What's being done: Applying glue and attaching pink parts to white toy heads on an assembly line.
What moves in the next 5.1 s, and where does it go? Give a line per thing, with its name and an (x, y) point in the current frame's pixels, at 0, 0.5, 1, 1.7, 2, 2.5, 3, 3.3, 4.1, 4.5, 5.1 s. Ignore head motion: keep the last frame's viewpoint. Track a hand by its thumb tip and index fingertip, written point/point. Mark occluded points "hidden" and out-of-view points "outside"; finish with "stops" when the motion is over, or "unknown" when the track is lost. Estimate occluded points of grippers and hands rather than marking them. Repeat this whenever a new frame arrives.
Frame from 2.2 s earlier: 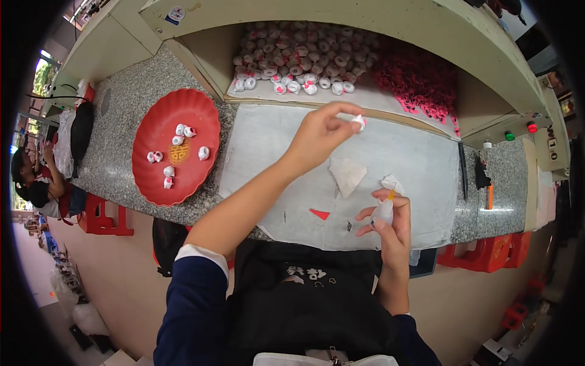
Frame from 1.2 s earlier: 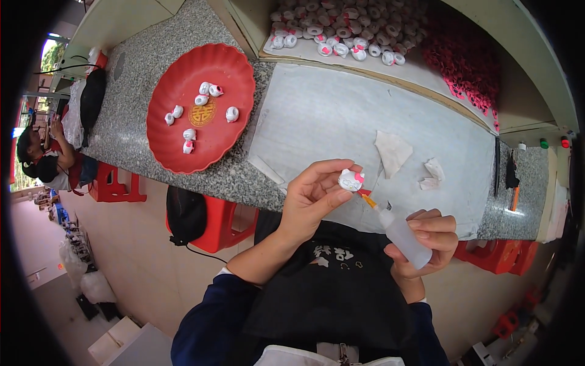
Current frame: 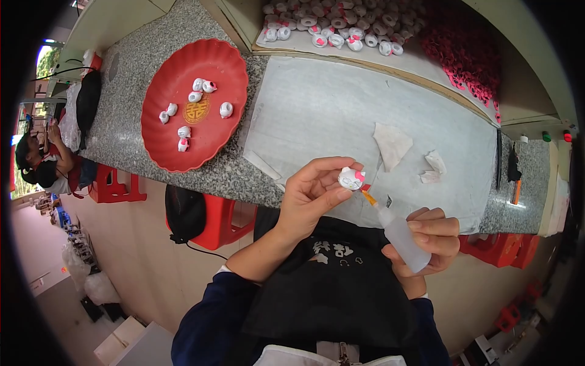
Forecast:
translucent glue bottle with orange nozzle: (403, 240) (402, 240) (405, 231) (436, 59) (447, 81) (419, 182) (406, 197) (398, 195) (392, 200) stops
white toy head with pink bow: (351, 178) (351, 181) (349, 176) (315, 156) (320, 155) (342, 158) (349, 174) (353, 183) (356, 196) (358, 189) (359, 192)
small pink plastic part: hidden hidden hidden hidden (434, 74) (390, 177) (362, 192) (354, 192) (357, 206) hidden hidden
left hand: (348, 193)/(349, 160) (350, 196)/(350, 165) (345, 189)/(348, 162) (318, 173)/(310, 142) (318, 171)/(312, 140) (338, 175)/(338, 144) (345, 189)/(347, 164) (349, 192)/(356, 173) (347, 206)/(354, 186) stops
right hand: (377, 252)/(418, 239) (374, 252)/(416, 239) (383, 243)/(423, 226) (434, 67)/(441, 69) (438, 79)/(441, 75) (394, 176)/(394, 169) (371, 194)/(377, 189) (363, 195)/(371, 189) (357, 209)/(365, 183) (362, 200)/(364, 179) (362, 202)/(366, 181)

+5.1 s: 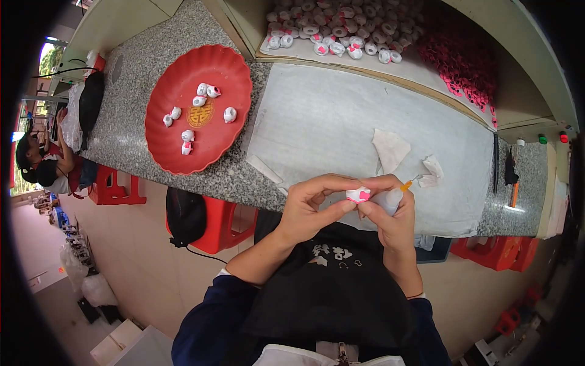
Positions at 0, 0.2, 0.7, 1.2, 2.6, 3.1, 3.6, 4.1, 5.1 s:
translucent glue bottle with orange nozzle: (389, 199) (389, 199) (390, 201) (395, 200) (426, 197) (429, 207) (399, 230) (395, 231) (400, 236)
white toy head with pink bow: (358, 195) (355, 196) (353, 193) (359, 194) (219, 120) stops
white toy head with pink bow: (395, 56) (395, 56) (395, 56) (395, 56) (370, 106) (344, 168) (344, 176) (344, 176) (349, 179)
left hand: (351, 206)/(356, 187) (351, 207)/(356, 187) (346, 204)/(349, 186) (356, 209)/(357, 186) (372, 116)/(375, 101) (343, 181)/(343, 155) (346, 193)/(343, 161) (346, 193)/(343, 162) (350, 195)/(349, 164)
right hand: (362, 205)/(365, 185) (361, 206)/(364, 185) (361, 204)/(361, 186) (366, 203)/(365, 185) (418, 210)/(427, 190) (421, 212)/(440, 199) (377, 246)/(416, 228) (372, 246)/(412, 226) (376, 249)/(414, 233)

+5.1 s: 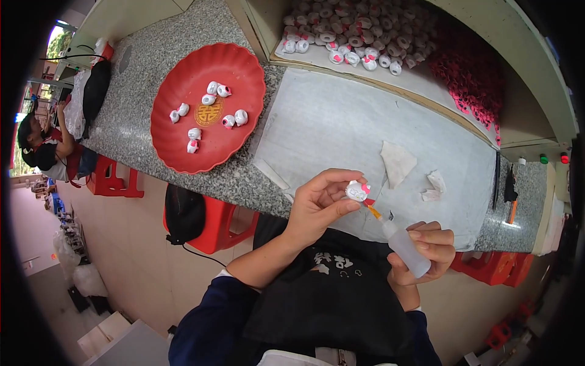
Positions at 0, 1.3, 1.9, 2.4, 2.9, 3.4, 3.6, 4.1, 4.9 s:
translucent glue bottle with orange nozzle: (404, 248) (452, 81) (455, 131) (401, 205) (393, 203) (389, 209) (390, 206) stops
white toy head with pink bow: (357, 190) (325, 167) (338, 174) (353, 190) (355, 196) (359, 208) (360, 204) (363, 198) (361, 194)
small pink plastic part: hidden hidden (428, 118) (359, 204) (357, 200) (357, 215) hidden hidden hidden
left hand: (357, 206)/(358, 176) (321, 183)/(315, 153) (339, 190)/(336, 160) (347, 200)/(351, 180) (350, 208)/(353, 187) (350, 216)/(354, 195) (350, 214)/(356, 194) (353, 209)/(360, 188) (351, 200)/(354, 184)
right hand: (381, 260)/(418, 246) (444, 83)/(454, 79) (432, 128)/(436, 125) (365, 208)/(375, 203) (360, 204)/(370, 195) (356, 220)/(365, 195) (359, 217)/(367, 196) (363, 208)/(368, 189) (364, 204)/(367, 186)

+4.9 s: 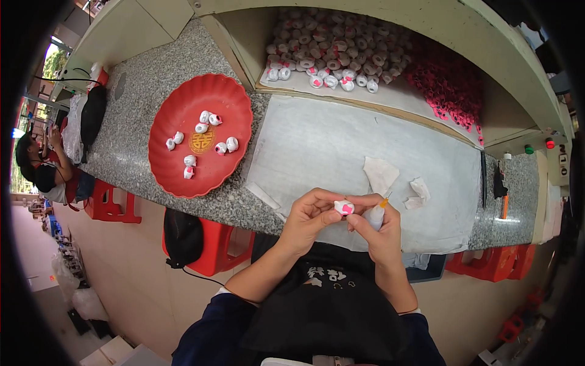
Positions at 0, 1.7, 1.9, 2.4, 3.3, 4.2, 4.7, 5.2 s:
translucent glue bottle with orange nozzle: (376, 215) (342, 224) (362, 219) (415, 211) (420, 216) (392, 258) (395, 259) (390, 259)
white toy head with pink bow: (344, 208) (317, 202) (310, 196) (180, 158) stops
white toy head with pink bow: hidden hidden hidden hidden (338, 187) (341, 210) stops
white tissue piece: (380, 174) (322, 199) (333, 206) (398, 176) stops
left hand: (337, 214)/(340, 199) (325, 211)/(328, 189) (309, 203)/(312, 187) (372, 86)/(378, 73) (336, 199)/(339, 175) (343, 225)/(342, 192) stops
right hand: (350, 217)/(351, 200) (338, 216)/(335, 204) (351, 213)/(349, 201) (402, 211)/(419, 190) (419, 230)/(430, 205) (371, 279)/(410, 256) (375, 275)/(413, 259) (370, 279)/(409, 259)

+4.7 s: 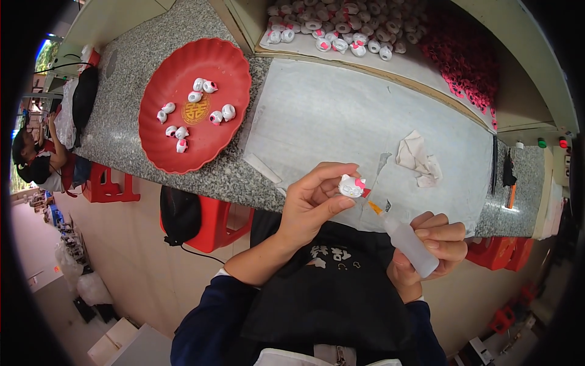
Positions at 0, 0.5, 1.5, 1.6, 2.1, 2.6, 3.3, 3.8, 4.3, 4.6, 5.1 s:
translucent glue bottle with orange nozzle: (410, 246) (405, 246) (410, 231) (421, 217) (439, 64) (453, 87) (410, 199) (399, 197) (389, 205) (394, 205) (394, 209)
white toy head with pink bow: (351, 187) (354, 187) (352, 184) (345, 181) (313, 161) (326, 166) (346, 174) (355, 183) (354, 189) (360, 199) (360, 198)
small pink plastic part: hidden hidden hidden hidden hidden (428, 75) (371, 188) (356, 192) (357, 198) (361, 209) hidden
left hand: (351, 204)/(353, 167) (354, 205)/(356, 168) (352, 200)/(359, 169) (346, 198)/(351, 167) (319, 177)/(316, 142) unknown
right hand: (388, 264)/(429, 247) (383, 268)/(426, 248) (393, 247)/(431, 229) (412, 229)/(440, 214) (431, 67)/(436, 54) (436, 81)/(435, 73) (376, 193)/(383, 184) (366, 193)/(372, 188) (360, 207)/(374, 174) (362, 210)/(364, 186) (362, 209)/(365, 186)

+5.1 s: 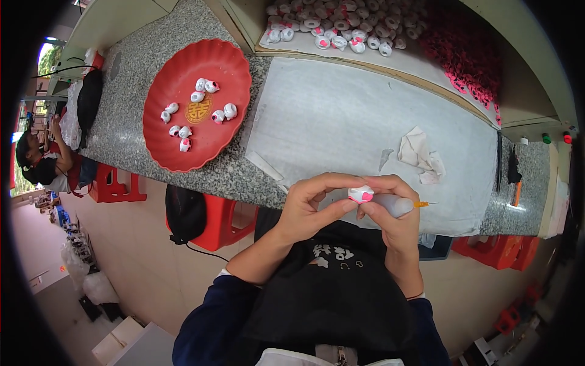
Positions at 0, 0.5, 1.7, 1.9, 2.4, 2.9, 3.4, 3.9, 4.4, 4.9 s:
translucent glue bottle with orange nozzle: (395, 205) (392, 205) (416, 202) (426, 197) (449, 197) (412, 250) (404, 248) (407, 249) (403, 249) (411, 240)
white toy head with pink bow: (361, 194) (353, 199) (169, 103) stops
white toy head with pink bow: hidden hidden hidden hidden (348, 173) (355, 182) (357, 184) (358, 187) (358, 191) (357, 182)
left hand: (351, 206)/(358, 185) (346, 210)/(351, 188) (397, 37)/(404, 27) (411, 58)/(425, 46) (349, 183)/(351, 167) (353, 196)/(354, 163) (355, 199)/(357, 166) (354, 201)/(357, 168) (358, 205)/(364, 177) (353, 197)/(357, 164)
right hand: (363, 206)/(366, 182) (360, 208)/(359, 184) (403, 206)/(421, 167) (425, 205)/(427, 172) (450, 204)/(460, 186) (388, 270)/(430, 244) (373, 264)/(420, 249) (382, 262)/(425, 251) (378, 262)/(424, 250) (387, 254)/(428, 237)

